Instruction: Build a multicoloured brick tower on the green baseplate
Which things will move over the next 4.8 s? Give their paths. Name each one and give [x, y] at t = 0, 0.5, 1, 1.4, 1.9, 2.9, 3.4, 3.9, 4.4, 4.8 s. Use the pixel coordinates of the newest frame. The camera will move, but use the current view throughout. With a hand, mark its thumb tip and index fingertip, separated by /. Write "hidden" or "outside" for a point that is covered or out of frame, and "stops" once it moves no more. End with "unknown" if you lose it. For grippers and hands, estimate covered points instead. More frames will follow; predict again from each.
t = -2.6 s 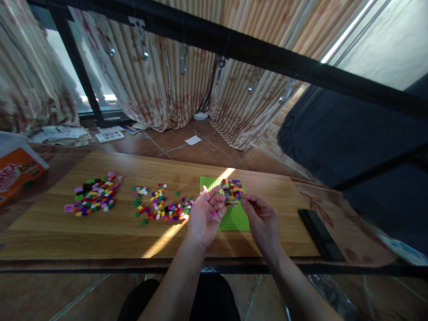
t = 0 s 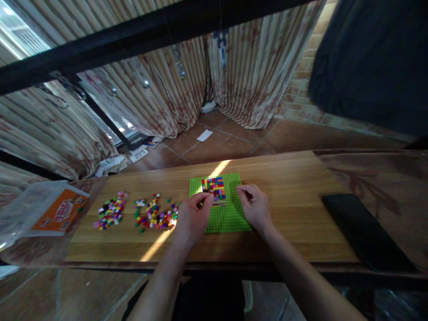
small magenta brick: [213, 194] [217, 193] [212, 197] [207, 201] [212, 199] hidden hidden hidden hidden hidden
left hand: [215, 197]/[218, 198] [219, 200]/[219, 192] [219, 200]/[222, 195] [206, 203]/[208, 200] [213, 202]/[212, 199] [215, 196]/[217, 183] [213, 198]/[213, 183] [216, 191]/[212, 182] [219, 191]/[214, 181] [213, 190]/[210, 180]

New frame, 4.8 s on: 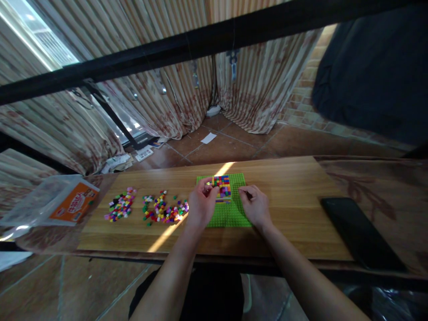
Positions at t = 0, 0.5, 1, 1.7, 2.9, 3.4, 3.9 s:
left hand: [218, 188]/[215, 179] [170, 223]/[172, 219] [185, 213]/[188, 211] [188, 207]/[191, 206] [222, 196]/[227, 195] [224, 192]/[226, 198] [220, 195]/[225, 192]

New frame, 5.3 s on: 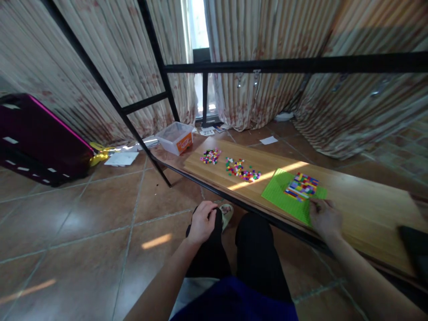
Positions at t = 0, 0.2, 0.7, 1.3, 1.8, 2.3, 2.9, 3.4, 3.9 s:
left hand: [215, 210]/[220, 208] [221, 215]/[226, 212] [213, 221]/[218, 219] [229, 231]/[231, 231] [242, 235]/[245, 235] [239, 205]/[244, 205] [252, 180]/[254, 180] [276, 176]/[279, 177] [302, 182]/[307, 176]

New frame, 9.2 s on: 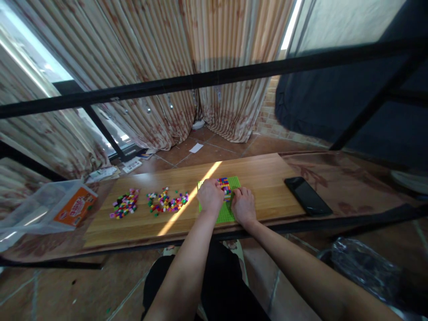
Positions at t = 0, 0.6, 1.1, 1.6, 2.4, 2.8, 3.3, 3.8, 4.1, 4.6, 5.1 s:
small red brick: hidden hidden hidden hidden [216, 243] [222, 249] [224, 189] [216, 188] [217, 186] [222, 191] [222, 191]
left hand: [217, 186]/[219, 187] [169, 222]/[173, 218] [149, 215]/[151, 210] [152, 212]/[155, 210] [215, 246]/[215, 244] [227, 252]/[224, 254] [207, 232]/[205, 232] [190, 229]/[189, 229] stops
right hand: [235, 196]/[233, 194] [236, 198]/[235, 194] [238, 198]/[239, 196] [239, 197]/[239, 197] [212, 249]/[208, 242] [223, 252]/[225, 256] [222, 192]/[223, 192] [215, 189]/[215, 188] [216, 189]/[216, 187] [216, 181]/[219, 180] [217, 184]/[221, 180]

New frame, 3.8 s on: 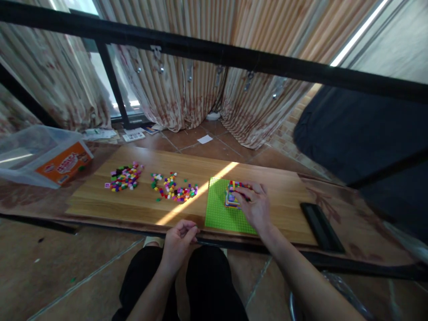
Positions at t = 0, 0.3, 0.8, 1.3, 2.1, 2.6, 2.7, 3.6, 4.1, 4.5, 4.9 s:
small green brick: hidden hidden hidden hidden [200, 230] [203, 230] [206, 232] [233, 188] hidden hidden hidden
left hand: [198, 228]/[195, 227] [199, 228]/[195, 229] [200, 229]/[197, 230] [200, 229]/[197, 229] [202, 229]/[201, 226] [204, 234]/[204, 227] [205, 233]/[205, 225] [208, 234]/[207, 229] [210, 237]/[208, 231] [210, 239]/[208, 234] [205, 240]/[205, 235]
right hand: [235, 192]/[233, 191] [235, 192]/[234, 189] [239, 184]/[240, 183] [236, 187]/[239, 183] [222, 217]/[219, 214] [205, 235]/[200, 232] [210, 229]/[205, 230] [233, 189]/[233, 192] [234, 196]/[231, 192] [235, 196]/[230, 191] [213, 210]/[206, 204]

